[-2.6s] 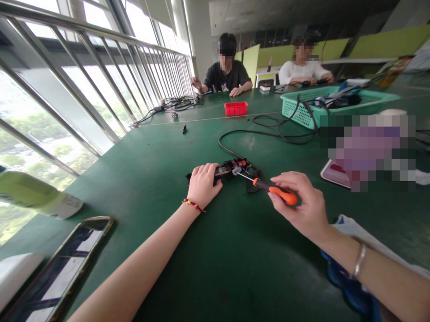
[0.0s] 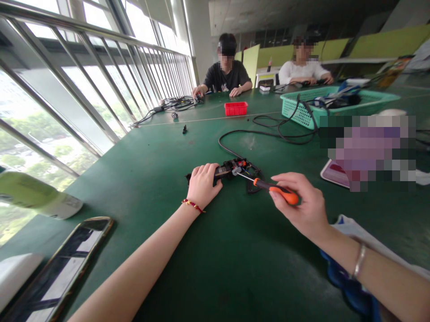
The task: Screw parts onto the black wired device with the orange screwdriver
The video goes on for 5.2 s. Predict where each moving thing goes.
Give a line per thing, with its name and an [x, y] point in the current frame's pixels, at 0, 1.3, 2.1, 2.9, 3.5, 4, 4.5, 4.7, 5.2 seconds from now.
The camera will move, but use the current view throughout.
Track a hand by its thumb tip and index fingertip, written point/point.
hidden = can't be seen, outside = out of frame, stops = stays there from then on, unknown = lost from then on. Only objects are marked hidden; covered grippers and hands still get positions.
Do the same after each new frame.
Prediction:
orange and black screwdriver: [272, 189] [273, 186] [273, 189] [279, 182] [278, 183] [278, 181] [277, 177] [277, 180] [277, 185]
right hand: [272, 193]/[274, 182] [273, 192]/[276, 179] [274, 190]/[267, 189] [283, 180]/[275, 182] [279, 182]/[279, 175] [279, 183]/[282, 171] [279, 183]/[286, 168] [277, 185]/[282, 173] [276, 185]/[278, 177]

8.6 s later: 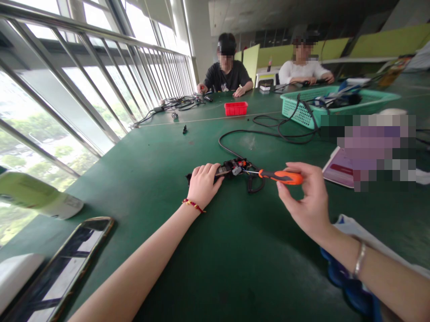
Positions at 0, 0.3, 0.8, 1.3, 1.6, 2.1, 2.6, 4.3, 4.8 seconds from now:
orange and black screwdriver: [276, 176] [277, 178] [276, 176] [275, 178] [268, 188] [267, 193] [265, 193] [268, 179] [268, 180]
black wired device: [223, 170] [223, 170] [223, 170] [223, 170] [222, 170] [171, 161] [142, 164] [234, 177] [234, 177]
left hand: [222, 177]/[220, 167] [222, 177]/[220, 167] [222, 177]/[220, 167] [222, 176]/[220, 167] [221, 176]/[218, 167] [174, 164]/[169, 158] [143, 168]/[140, 160] [145, 187]/[146, 184] [157, 175]/[162, 175]
right hand: [277, 184]/[287, 167] [277, 184]/[282, 171] [278, 184]/[286, 169] [276, 185]/[280, 173] [263, 195]/[259, 187] [262, 198]/[256, 194] [261, 200]/[256, 196] [264, 188]/[261, 179] [265, 189]/[260, 180]

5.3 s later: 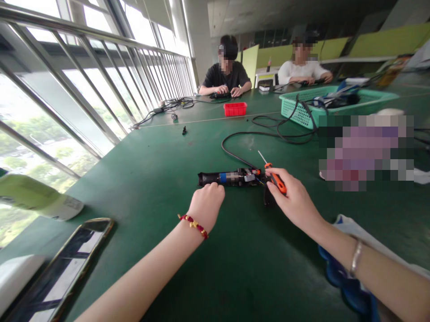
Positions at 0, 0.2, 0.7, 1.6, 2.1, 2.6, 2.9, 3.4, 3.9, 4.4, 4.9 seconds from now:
orange and black screwdriver: [273, 174] [273, 176] [259, 184] [275, 182] [273, 194] [270, 195] [270, 196] [269, 191] [269, 191] [267, 197] [266, 198]
black wired device: [232, 178] [232, 178] [223, 173] [222, 172] [220, 173] [219, 174] [219, 174] [220, 170] [220, 170] [217, 173] [217, 173]
small black screw: hidden hidden hidden [226, 185] [225, 175] hidden hidden hidden hidden hidden hidden
left hand: [211, 195]/[216, 197] [217, 191]/[221, 192] [210, 180]/[210, 181] [222, 187]/[223, 187] [220, 180]/[224, 179] [223, 180]/[228, 179] [225, 182]/[229, 177] [225, 186]/[229, 176] [227, 189]/[228, 190] [223, 184]/[229, 184] [223, 183]/[228, 183]
right hand: [269, 184]/[265, 175] [269, 184]/[266, 175] [258, 196]/[251, 183] [272, 185]/[266, 183] [269, 195]/[264, 199] [265, 200]/[261, 202] [265, 200]/[261, 201] [263, 195]/[260, 196] [263, 195]/[260, 196] [264, 204]/[259, 205] [262, 206]/[257, 205]

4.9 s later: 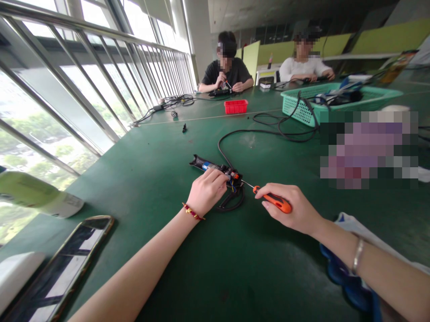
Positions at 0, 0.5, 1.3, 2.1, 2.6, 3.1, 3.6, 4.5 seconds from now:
orange and black screwdriver: [268, 196] [269, 195] [267, 195] [266, 195] [266, 195] [266, 195] [266, 195] [273, 180]
left hand: [224, 181]/[229, 181] [226, 193]/[231, 193] [227, 186]/[230, 189] [230, 180]/[230, 180] [230, 180]/[228, 180] [229, 180]/[225, 183] [229, 181]/[231, 180] [225, 180]/[221, 165]
right hand: [264, 203]/[259, 202] [266, 202]/[260, 202] [264, 203]/[259, 202] [262, 203]/[257, 201] [262, 204]/[258, 202] [262, 204]/[258, 202] [262, 204]/[257, 202] [272, 188]/[267, 180]

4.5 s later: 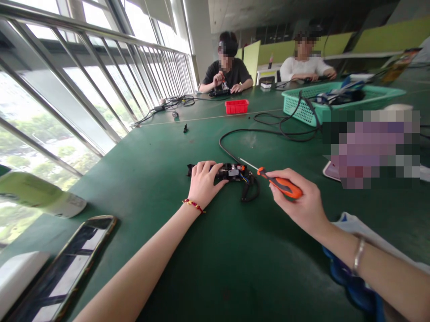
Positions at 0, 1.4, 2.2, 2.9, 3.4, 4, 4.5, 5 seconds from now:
orange and black screwdriver: [275, 180] [275, 183] [276, 193] [276, 196] [276, 193] [274, 190] [275, 194] [275, 197]
right hand: [274, 188]/[269, 180] [279, 189]/[281, 172] [279, 205]/[285, 186] [274, 201]/[278, 191] [276, 200]/[281, 187] [276, 200]/[284, 185] [274, 201]/[279, 186] [273, 201]/[276, 189]

